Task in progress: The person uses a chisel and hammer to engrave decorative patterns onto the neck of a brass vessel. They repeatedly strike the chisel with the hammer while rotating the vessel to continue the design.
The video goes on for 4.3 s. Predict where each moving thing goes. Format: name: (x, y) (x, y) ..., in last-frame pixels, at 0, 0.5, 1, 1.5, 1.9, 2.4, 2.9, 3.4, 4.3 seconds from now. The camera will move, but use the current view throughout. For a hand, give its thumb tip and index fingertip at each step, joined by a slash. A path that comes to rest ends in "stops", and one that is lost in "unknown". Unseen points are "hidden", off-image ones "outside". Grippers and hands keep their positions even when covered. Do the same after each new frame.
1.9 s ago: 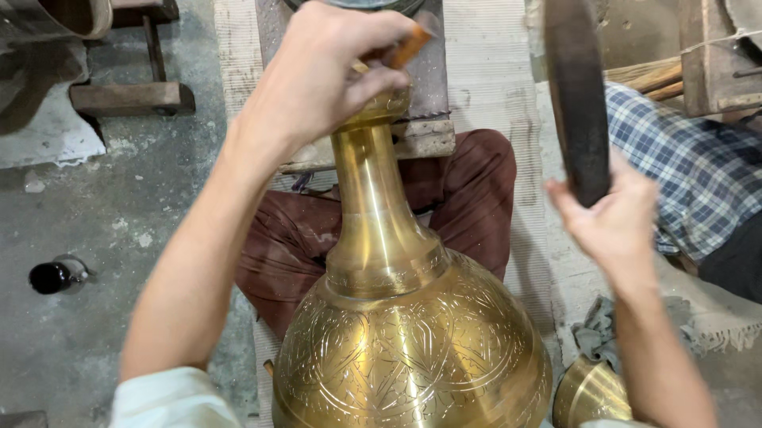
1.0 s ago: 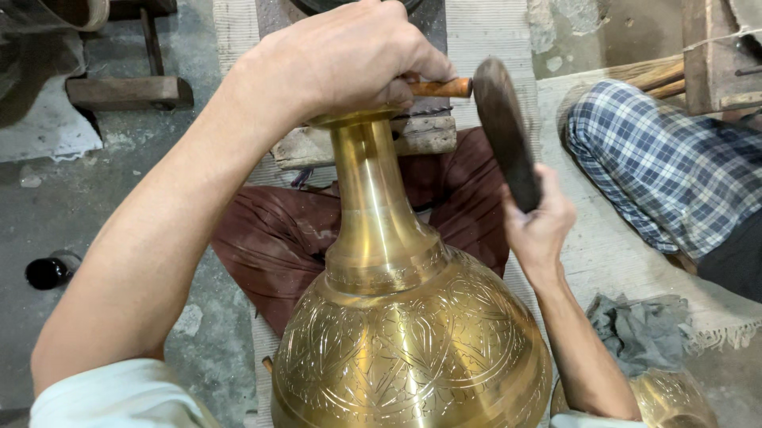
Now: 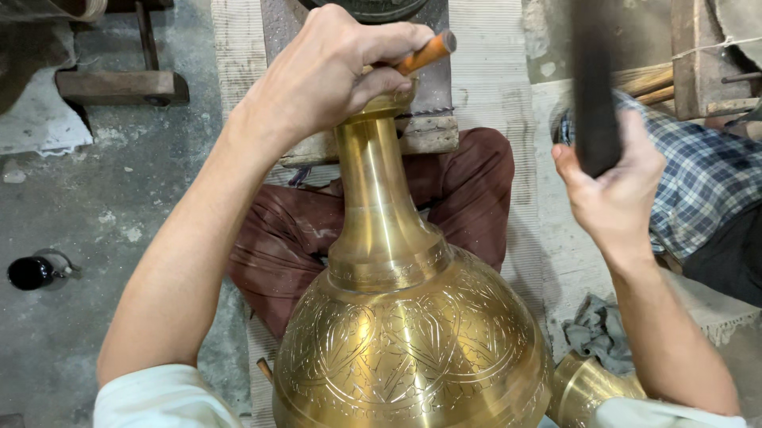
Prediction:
orange-handled chisel: (419, 56) (405, 63) (406, 63) (406, 72) (405, 88) (410, 98) (411, 116) (391, 73) (350, 64)
dark wooden mallet stick: (594, 83) (625, 80) (583, 96) (549, 105) (570, 160) (554, 176) (503, 158) (493, 135) (489, 52)
left hand: (407, 80)/(435, 35) (397, 84)/(414, 45) (401, 82)/(408, 51) (402, 90)/(414, 56) (399, 98)/(413, 79) (396, 96)/(411, 98) (383, 119)/(424, 107) (377, 89)/(400, 52) (364, 83)/(355, 41)
right hand: (554, 148)/(578, 136) (571, 133)/(599, 124) (581, 150)/(599, 123) (574, 172)/(582, 147) (538, 178)/(562, 175) (533, 192)/(555, 180) (529, 199)/(542, 179) (535, 178)/(533, 159) (614, 114)/(604, 66)

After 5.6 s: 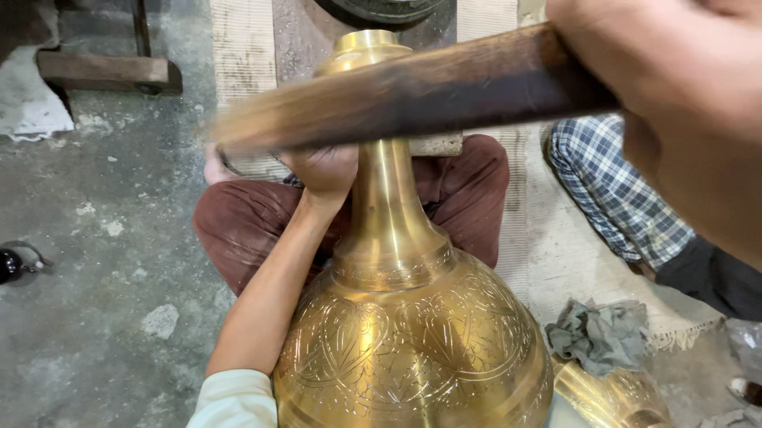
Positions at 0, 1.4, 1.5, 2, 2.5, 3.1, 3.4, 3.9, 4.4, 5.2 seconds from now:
orange-handled chisel: hidden (460, 51) (457, 54) (452, 51) (453, 51) (446, 60) (441, 61) (434, 65) (440, 69) (457, 68)
dark wooden mallet stick: (429, 93) (557, 89) (655, 83) (686, 73) (645, 79) (553, 85) (592, 91) (548, 88) (543, 102) (535, 111)
left hand: (352, 101)/(329, 81) (451, 79)/(476, 23) (451, 80)/(464, 27) (443, 78)/(459, 24) (443, 78)/(462, 31) (449, 86)/(462, 33) (432, 84)/(448, 39) (438, 86)/(443, 56) (435, 93)/(441, 65) (432, 87)/(473, 55)
right hand: (605, 71)/(577, 59) (608, 138)/(613, 120) (609, 131)/(636, 124) (629, 123)/(656, 105) (612, 132)/(643, 119) (627, 134)/(636, 113) (634, 138)/(638, 111) (631, 152)/(633, 118) (591, 160)/(599, 134) (561, 168)/(569, 155)

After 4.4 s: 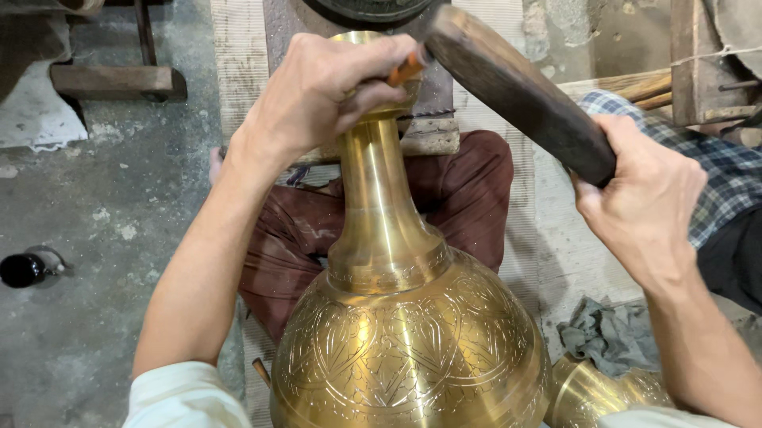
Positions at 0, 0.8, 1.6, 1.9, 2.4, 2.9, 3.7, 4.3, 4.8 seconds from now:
orange-handled chisel: (405, 69) (425, 67) (419, 62) (415, 61) (411, 67) (263, 64) (251, 311) (242, 281) (350, 54)
dark wooden mallet stick: (524, 97) (520, 107) (526, 105) (542, 101) (610, 146) (559, 147) (588, 253) (526, 191) (497, 122)
left hand: (402, 93)/(405, 65) (402, 87)/(441, 53) (397, 87)/(427, 52) (397, 83)/(414, 50) (392, 80)/(414, 54) (306, 74)/(281, 40) (252, 308)/(249, 287) (278, 295)/(256, 282) (381, 55)/(355, 35)
right hand: (575, 157)/(581, 130) (549, 165)/(557, 152) (564, 170)/(571, 148) (575, 160)/(582, 143) (572, 172)/(611, 157) (552, 208)/(575, 190) (528, 288)/(539, 282) (487, 234)/(492, 233) (512, 178)/(528, 151)

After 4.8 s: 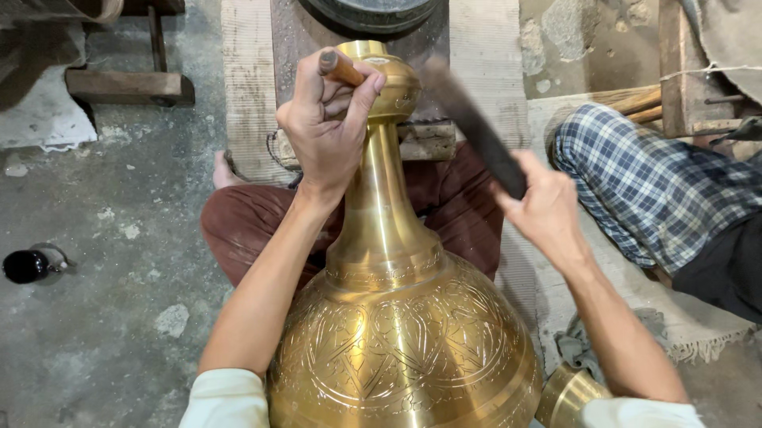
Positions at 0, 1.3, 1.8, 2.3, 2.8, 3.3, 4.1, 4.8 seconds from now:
orange-handled chisel: (345, 71) (356, 65) (356, 66) (362, 45) (391, 40) (418, 42) (436, 58) (442, 65)
dark wooden mallet stick: (479, 133) hidden (482, 22) (658, 19) (621, 30) (588, 57) (642, 103) (516, 145)
left hand: (372, 73)/(350, 56) (381, 71)/(368, 63) (380, 67)/(364, 55) (387, 57)/(369, 26) (403, 62)/(400, 24) (419, 78)/(413, 46) (430, 83)/(440, 43) (415, 82)/(464, 44)
right hand: (492, 184)/(507, 159) (620, 52)/(625, 35) (625, 55)/(629, 31) (613, 63)/(614, 26) (592, 68)/(613, 22) (597, 112)/(607, 83) (564, 161)/(582, 151) (491, 198)/(512, 192)

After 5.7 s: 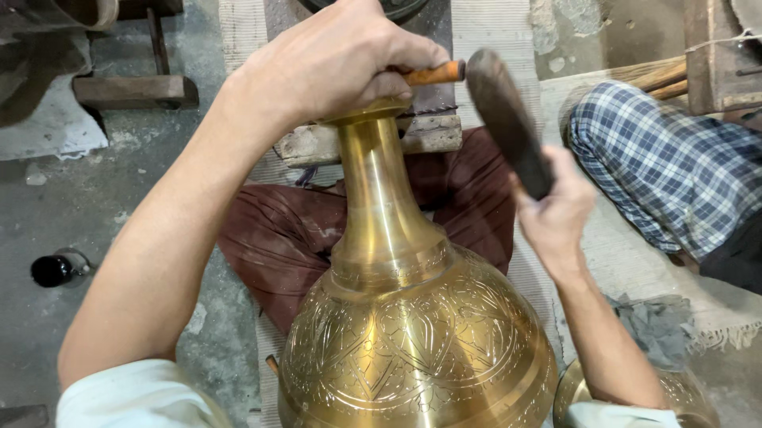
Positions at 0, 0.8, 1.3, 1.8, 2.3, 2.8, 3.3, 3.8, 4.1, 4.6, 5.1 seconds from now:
orange-handled chisel: (429, 75) (399, 53) (386, 36) (383, 24) (387, 38) (377, 34) (370, 25) (381, 39) (390, 45) (393, 67) (406, 89)
dark wooden mallet stick: (510, 125) (562, 86) (521, 48) (530, 34) (528, 58) (582, 45) (537, 36) (531, 56) (579, 73) (574, 110) (613, 147)
left hand: (405, 87)/(444, 59) (393, 77)/(403, 32) (388, 66)/(389, 9) (384, 55)/outside (391, 61)/(395, 26) (376, 56)/(380, 2) (377, 52)/outside (378, 64)/(382, 17) (389, 67)/(394, 31) (380, 84)/(393, 51) (380, 87)/(421, 64)
right hand: (514, 170)/(533, 157) (556, 127)/(576, 104) (593, 101)/(607, 68) (637, 97)/(633, 60) (621, 102)/(642, 68) (563, 123)/(592, 85) (574, 105)/(587, 66) (613, 104)/(618, 69) (583, 116)/(593, 88) (562, 128)/(587, 116) (562, 143)/(578, 122)

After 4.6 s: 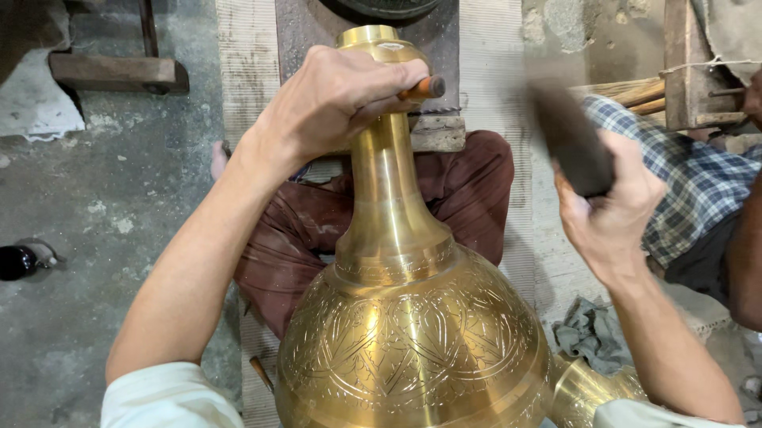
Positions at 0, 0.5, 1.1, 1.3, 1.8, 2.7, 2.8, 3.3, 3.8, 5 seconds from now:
orange-handled chisel: (417, 90) (425, 110) (393, 61) (398, 70) (394, 65) (348, 60) (341, 60) hidden hidden (442, 24)
dark wooden mallet stick: (571, 137) (604, 171) (492, 121) (601, 86) (635, 50) (476, 16) (462, 17) (429, 43) (365, 67) (597, 86)
left hand: (402, 104)/(421, 78) (399, 106)/(442, 90) (387, 82)/(404, 49) (392, 85)/(416, 51) (383, 79)/(399, 49) (363, 66)/(356, 41) (358, 69)/(346, 39) (346, 89)/(318, 69) (344, 94)/(312, 80) (428, 60)/outside
right hand: (560, 152)/(583, 143) (559, 165)/(575, 147) (543, 165)/(540, 140) (559, 134)/(577, 115) (602, 83)/(636, 63) (597, 46)/outside (597, 42)/outside (569, 39)/outside (541, 35)/(501, 6) (544, 139)/(570, 134)

